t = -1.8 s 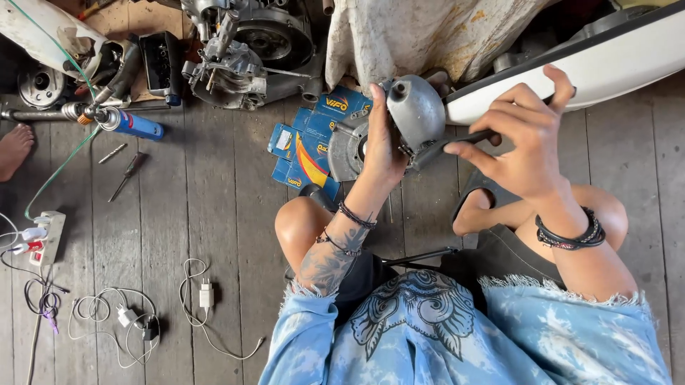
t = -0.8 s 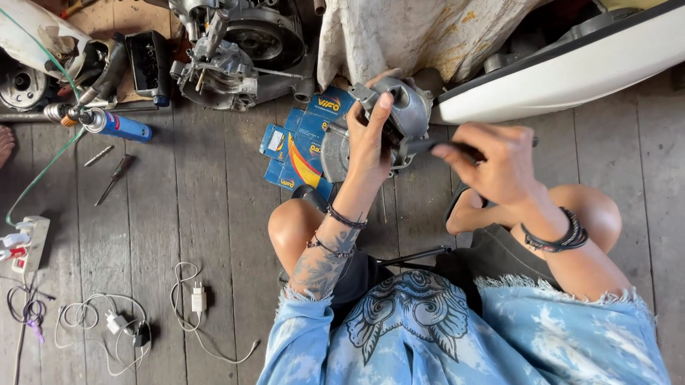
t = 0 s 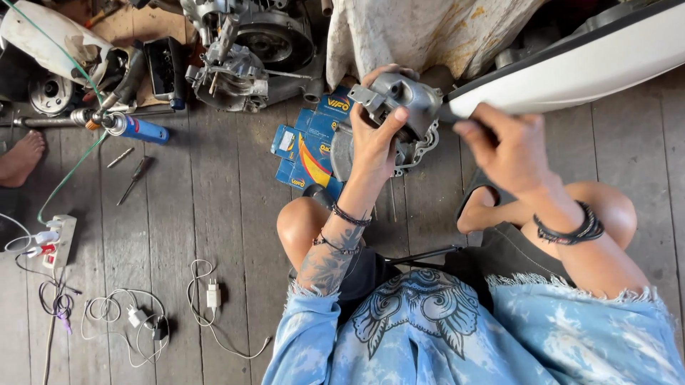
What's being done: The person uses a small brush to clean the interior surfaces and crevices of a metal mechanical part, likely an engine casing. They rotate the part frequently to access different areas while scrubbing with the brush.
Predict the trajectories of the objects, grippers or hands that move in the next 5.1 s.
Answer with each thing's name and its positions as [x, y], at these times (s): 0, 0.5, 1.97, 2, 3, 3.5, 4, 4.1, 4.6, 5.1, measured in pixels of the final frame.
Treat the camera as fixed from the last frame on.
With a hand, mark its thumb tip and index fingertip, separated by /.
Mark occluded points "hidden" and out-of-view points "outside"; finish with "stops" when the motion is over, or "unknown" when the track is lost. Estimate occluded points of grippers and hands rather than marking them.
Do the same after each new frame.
gray domed metal engine cover: [404, 104] [404, 106] [398, 103] [401, 105] [408, 97] [422, 114] stops
small black long-handled brush: [476, 128] [463, 144] [462, 135] [464, 133] [464, 137] [496, 107] [489, 115] [488, 116] [506, 109] [501, 110]
left hand: [406, 113]/[396, 71] [406, 119]/[396, 73] [420, 124]/[386, 74] [426, 127]/[391, 74] [397, 97]/[392, 64] [428, 99]/[425, 87] [440, 96]/[430, 95] [438, 100]/[431, 91] [434, 106]/[439, 92] [426, 99]/[430, 95]
right hand: [456, 125]/[475, 136] [444, 147]/[454, 154] [440, 127]/[455, 153] [445, 123]/[458, 154] [446, 126]/[455, 154] [462, 119]/[481, 114] [456, 133]/[474, 122] [455, 133]/[476, 121] [464, 123]/[492, 115] [460, 124]/[485, 116]

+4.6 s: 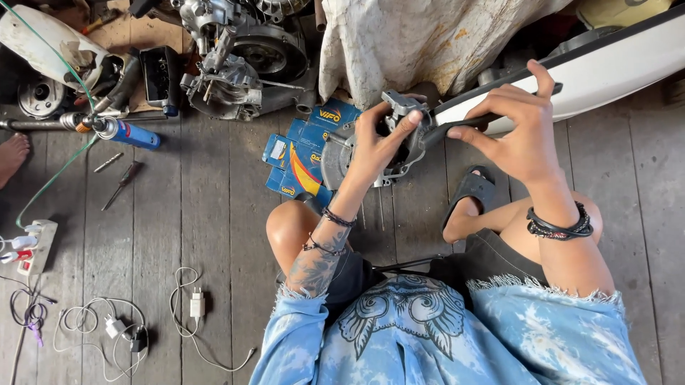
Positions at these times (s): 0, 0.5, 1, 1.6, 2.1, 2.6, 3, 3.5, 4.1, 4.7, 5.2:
small black long-handled brush: [484, 119] [479, 120] [467, 130] [477, 122] [477, 124] [453, 143] [471, 130] [480, 124] [471, 131] [475, 128] [445, 149]
left hand: [418, 113]/[423, 102] [411, 107]/[415, 105] [412, 106]/[395, 126] [409, 107]/[394, 127] [410, 105]/[388, 129] [413, 110]/[414, 102] [411, 109]/[413, 107] [411, 108]/[410, 115] [415, 98]/[405, 116] [413, 102]/[409, 116] [398, 101]/[384, 128]
right hand: [446, 132]/[472, 125] [442, 132]/[466, 125] [432, 140]/[454, 131] [439, 133]/[464, 127] [439, 137]/[464, 128] [422, 165]/[441, 150] [434, 143]/[462, 131] [438, 134]/[469, 128] [431, 143]/[454, 137] [439, 137]/[463, 131] [414, 161]/[438, 155]

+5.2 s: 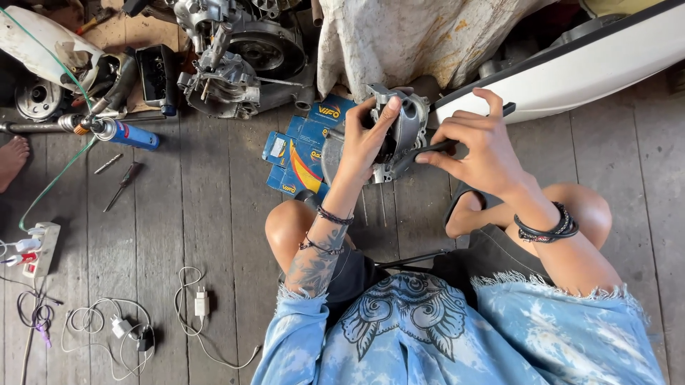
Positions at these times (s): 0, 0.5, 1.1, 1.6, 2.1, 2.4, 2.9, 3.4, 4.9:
gray domed metal engine cover: [402, 121] [404, 123] [400, 126] [398, 132] [401, 131] [396, 132] [394, 125] [396, 124] [385, 128]
small black long-handled brush: [446, 143] [477, 121] [477, 123] [470, 151] [456, 138] [453, 139] [454, 159] [454, 164] [441, 173]
left hand: [398, 96]/[383, 124] [391, 95]/[407, 113] [382, 94]/[392, 120] [378, 107]/[385, 106] [389, 102]/[405, 107] [387, 114]/[392, 105] [403, 115]/[378, 97] [406, 115]/[382, 97] [369, 112]/[393, 102]
right hand: [415, 157]/[439, 150] [440, 133]/[466, 128] [446, 129]/[458, 112] [434, 146]/[453, 147] [437, 134]/[455, 139] [435, 141]/[443, 140] [431, 147]/[441, 146] [428, 149]/[440, 155] [415, 166]/[429, 167]

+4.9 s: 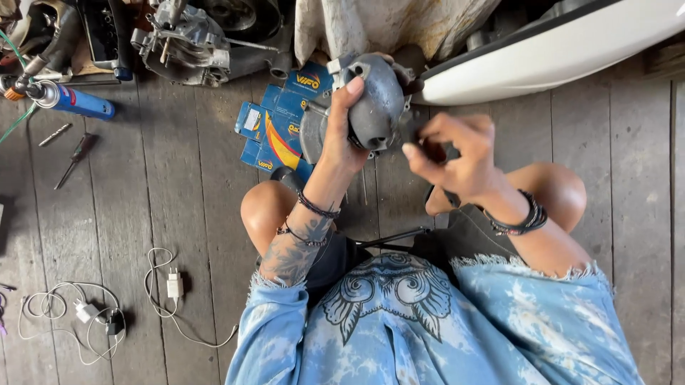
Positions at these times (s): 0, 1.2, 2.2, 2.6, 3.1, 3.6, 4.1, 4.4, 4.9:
gray domed metal engine cover: [374, 101] [385, 110] [385, 117] [383, 118] [384, 138] [389, 148] [397, 166] [400, 138] [394, 141]
small black long-handled brush: [433, 153] [447, 151] [453, 153] [449, 167] [453, 157] [463, 127] [467, 134] [473, 126] [471, 124]
left hand: [357, 82]/[383, 71] [390, 120]/[411, 82] [393, 163]/[408, 96] [387, 169]/[406, 96] [366, 193]/[425, 85] [389, 208]/[436, 119] [404, 226]/[439, 103] [422, 185]/[431, 110] [397, 96]/[367, 125]
right hand: [407, 144]/[420, 146] [427, 144]/[441, 150] [436, 153]/[452, 156] [429, 170]/[442, 169] [441, 167]/[450, 162] [446, 143]/[449, 127] [445, 183]/[435, 143] [427, 183]/[440, 130] [430, 156]/[426, 139]

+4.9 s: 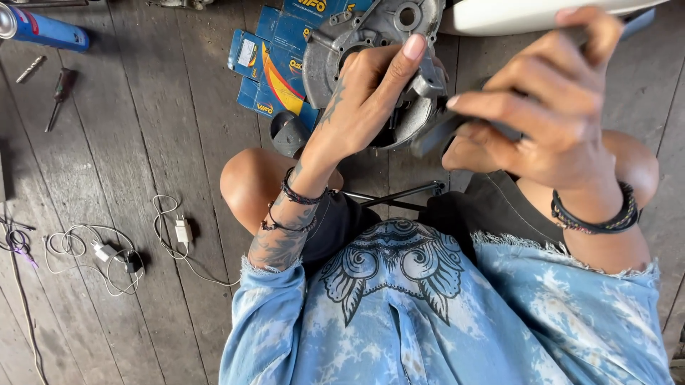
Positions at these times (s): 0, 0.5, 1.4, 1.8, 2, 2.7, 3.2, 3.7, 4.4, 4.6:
gray domed metal engine cover: [410, 107] [409, 88] [402, 92] [406, 96] [402, 99] [407, 85] [393, 40] [369, 44] [353, 43] [362, 38]
small black long-handled brush: [519, 83] [514, 86] [530, 69] [549, 63] [525, 85] [506, 83] [474, 95] [441, 115] [445, 99] [443, 89]
left hand: [419, 43]/[376, 82] [400, 23]/[372, 78] [372, 20]/[444, 75] [394, 19]/[430, 81] [401, 29]/[370, 86] [395, 18]/[364, 65] outside outside outside outside
right hand: [457, 128]/[453, 101] [449, 117]/[452, 97] [484, 99]/[488, 77] [496, 72]/[483, 71] [470, 120]/[462, 94] [456, 72]/[486, 70] [441, 87]/[453, 88] [407, 112]/[424, 116] [407, 104]/[417, 88] [400, 102]/[413, 91]

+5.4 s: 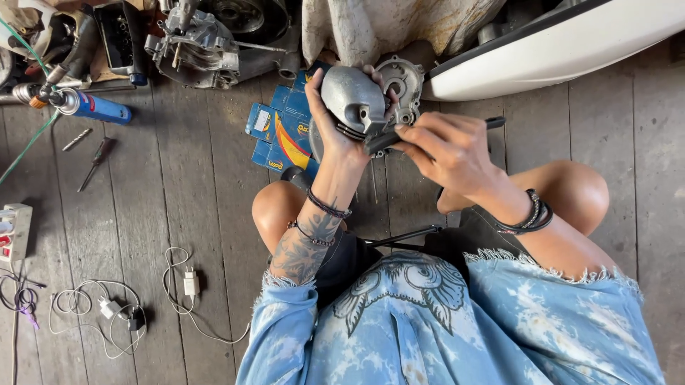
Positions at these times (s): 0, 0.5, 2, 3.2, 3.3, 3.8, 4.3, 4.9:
gray domed metal engine cover: [353, 102] [352, 103] [365, 95] [375, 113] [377, 113] [371, 107] [363, 110] [376, 118]
small black long-handled brush: [430, 132] [432, 129] [458, 99] [461, 126] [456, 132] [449, 138] [443, 133] [453, 126]
left hand: [321, 70]/[360, 70] [322, 73]/[360, 74] [335, 60]/[370, 68] [353, 87]/[404, 52] [356, 92]/[411, 51] [349, 83]/[404, 28] [335, 108]/[365, 45] [369, 123]/[376, 13]
right hand: [393, 140]/[402, 137] [394, 140]/[399, 140] [400, 123]/[410, 121] [424, 125]/[433, 114] [421, 139]/[426, 129] [412, 151]/[425, 140] [416, 134]/[432, 137] [428, 123]/[443, 129]

